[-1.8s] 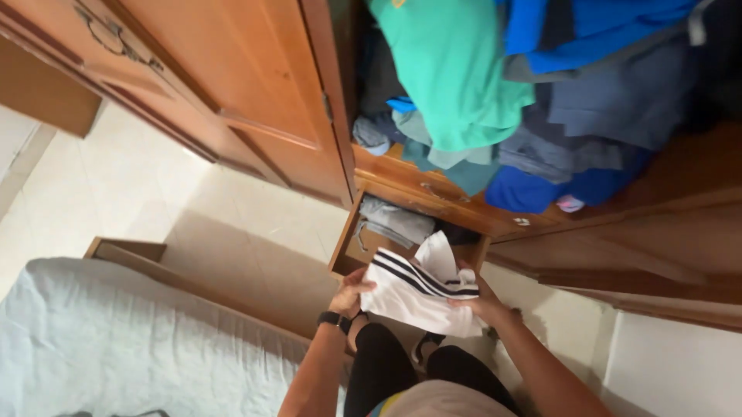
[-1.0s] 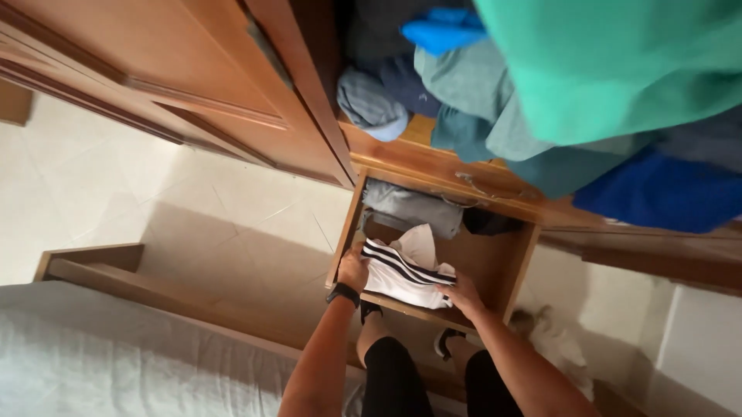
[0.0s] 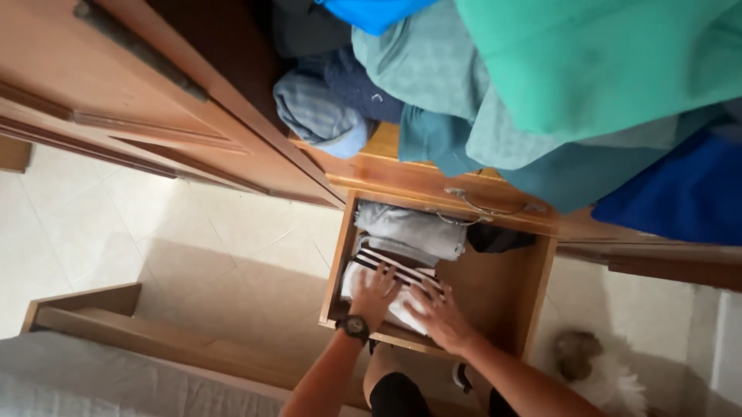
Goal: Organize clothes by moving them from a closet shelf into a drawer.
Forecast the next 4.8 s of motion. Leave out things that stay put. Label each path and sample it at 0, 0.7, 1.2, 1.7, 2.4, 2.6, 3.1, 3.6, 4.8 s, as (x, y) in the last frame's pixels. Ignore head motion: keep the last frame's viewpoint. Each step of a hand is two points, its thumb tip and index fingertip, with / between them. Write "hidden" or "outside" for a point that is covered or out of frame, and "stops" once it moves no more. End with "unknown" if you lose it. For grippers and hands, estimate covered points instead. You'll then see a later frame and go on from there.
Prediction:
bright blue shorts: outside outside outside outside outside hidden (568, 115) (445, 284) (519, 285)
left hand: (388, 289)/(397, 267) (397, 286)/(397, 242) unknown
right hand: (422, 318)/(405, 301) (445, 285)/(407, 252) unknown

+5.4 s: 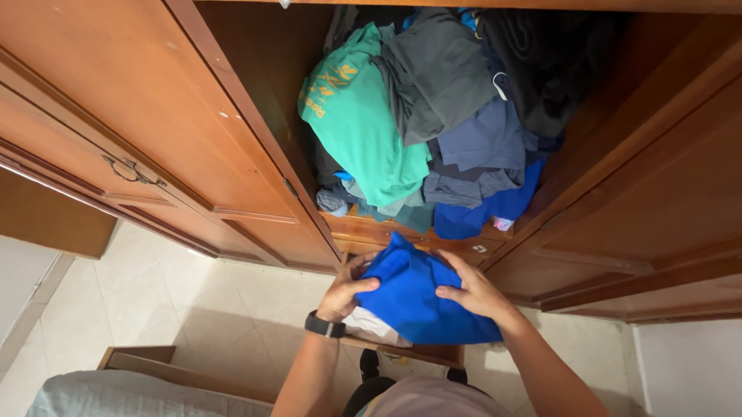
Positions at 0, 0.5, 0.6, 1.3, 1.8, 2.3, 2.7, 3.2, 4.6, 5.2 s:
bright blue shorts: (420, 295) (421, 317) (416, 325) (388, 344) (366, 307) (367, 270) (364, 258) (373, 265) (380, 270) (378, 260)
left hand: (378, 282)/(378, 252) (411, 305)/(406, 275) (397, 301)/(394, 291) (364, 330)/(364, 330) (352, 305)/(347, 300) (353, 269)/(345, 259) (369, 286)/(370, 264) (367, 296)/(373, 264) (362, 272)/(356, 263) (356, 254)/(349, 250)
right hand: (436, 292)/(437, 248) (415, 297)/(421, 284) (411, 308)/(415, 275) (426, 351)/(421, 335) (402, 325)/(405, 314) (400, 288)/(404, 286) (401, 263)/(415, 257) (385, 296)/(397, 267) (417, 272)/(416, 267) (401, 287)/(410, 273)

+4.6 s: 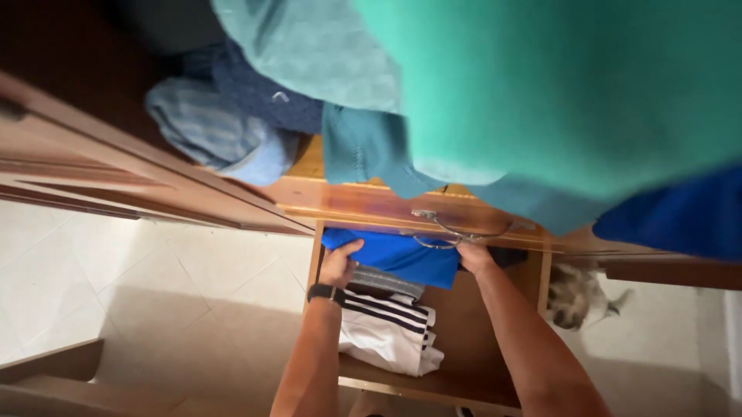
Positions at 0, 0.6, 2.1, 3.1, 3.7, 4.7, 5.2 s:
bright blue shorts: (397, 255) (392, 241) (408, 280) stops
left hand: (361, 244)/(350, 229) (349, 212)/(337, 205) (388, 297)/(360, 248) unknown
right hand: (446, 230)/(444, 222) (428, 266)/(442, 241) (402, 303)/(402, 253) unknown

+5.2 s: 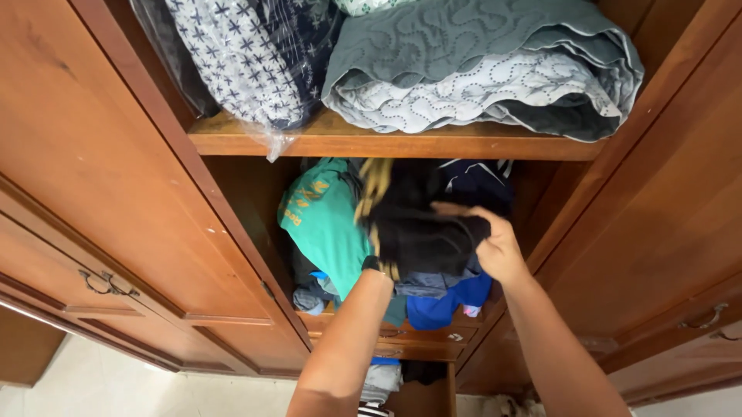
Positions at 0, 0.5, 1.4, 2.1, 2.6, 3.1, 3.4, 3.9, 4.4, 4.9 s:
black shorts with gold stripes: (420, 226) (328, 343) (316, 347) (312, 357) (318, 368) (313, 368) (291, 365) (312, 387) (335, 396) (343, 406)
left hand: (386, 204)/(408, 196) (336, 315)/(326, 289) (289, 383)/(284, 351) (278, 371)/(267, 353) (285, 388)/(268, 350) (269, 367)/(268, 354) (291, 386)/(318, 380) (298, 384)/(334, 377) (206, 379)/(253, 372) (279, 362)/(320, 353)
right hand: (463, 228)/(453, 218) (354, 303)/(349, 286) (340, 314)/(328, 289) (346, 335)/(351, 301) (351, 340)/(338, 310) (348, 342)/(349, 331) (309, 388)/(309, 386) (347, 347)/(352, 320) (378, 357)/(363, 366) (401, 370)/(368, 376)

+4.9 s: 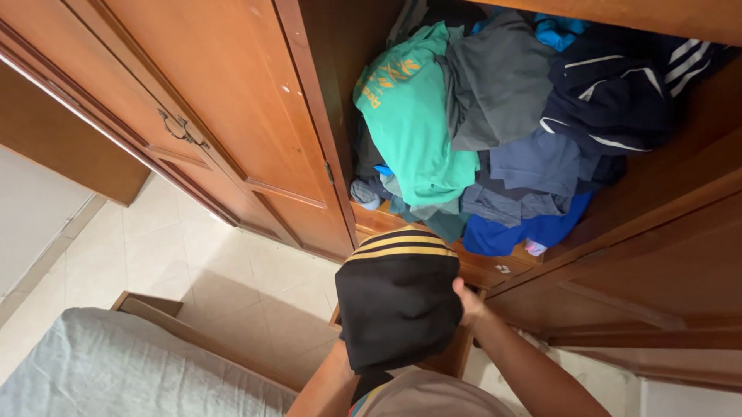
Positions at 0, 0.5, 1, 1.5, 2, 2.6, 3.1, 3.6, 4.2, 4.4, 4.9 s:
black shorts with gold stripes: (398, 298) (416, 274) (437, 290) (423, 297) (428, 324) (391, 320) (395, 307) (392, 310) (391, 306) (390, 302) (403, 313)
left hand: (341, 244)/(381, 244) (335, 256)/(376, 254) (360, 256)/(369, 256) (383, 299)/(383, 278) (390, 320)/(391, 304) (364, 321)/(367, 306) (369, 306)/(373, 292) (363, 304)/(367, 293) (372, 318)/(381, 312) (368, 310)/(372, 303) (380, 315)/(385, 295)
right hand: (459, 278)/(420, 275) (465, 268)/(452, 254) (498, 269)/(474, 271) (458, 300)/(448, 282) (495, 319)/(443, 314) (412, 351)/(415, 323) (416, 319)/(418, 305) (413, 328)/(416, 309) (400, 334)/(392, 326) (405, 328)/(389, 317) (406, 332)/(385, 307)

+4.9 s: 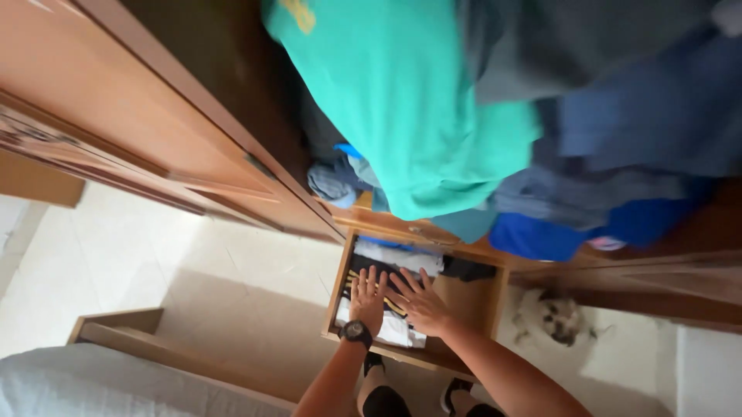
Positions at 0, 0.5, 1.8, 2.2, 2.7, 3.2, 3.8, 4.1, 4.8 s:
navy shorts with white piping: outside outside outside outside (548, 230) (488, 249) (542, 373) (549, 392) (484, 282)
left hand: (378, 295)/(382, 271) (388, 271)/(393, 229) (639, 73)/outside (618, 46)/outside (461, 176)/(459, 152) (439, 231)/(434, 178) (486, 242)/(508, 215) (474, 321)/(492, 227) (386, 295)/(387, 242)
right hand: (411, 312)/(383, 287) (433, 291)/(399, 256) outside (702, 233)/(726, 143) (552, 152)/(554, 144) (656, 252)/(729, 96) (513, 325)/(505, 271) (577, 219)/(591, 187) (564, 200)/(576, 187)

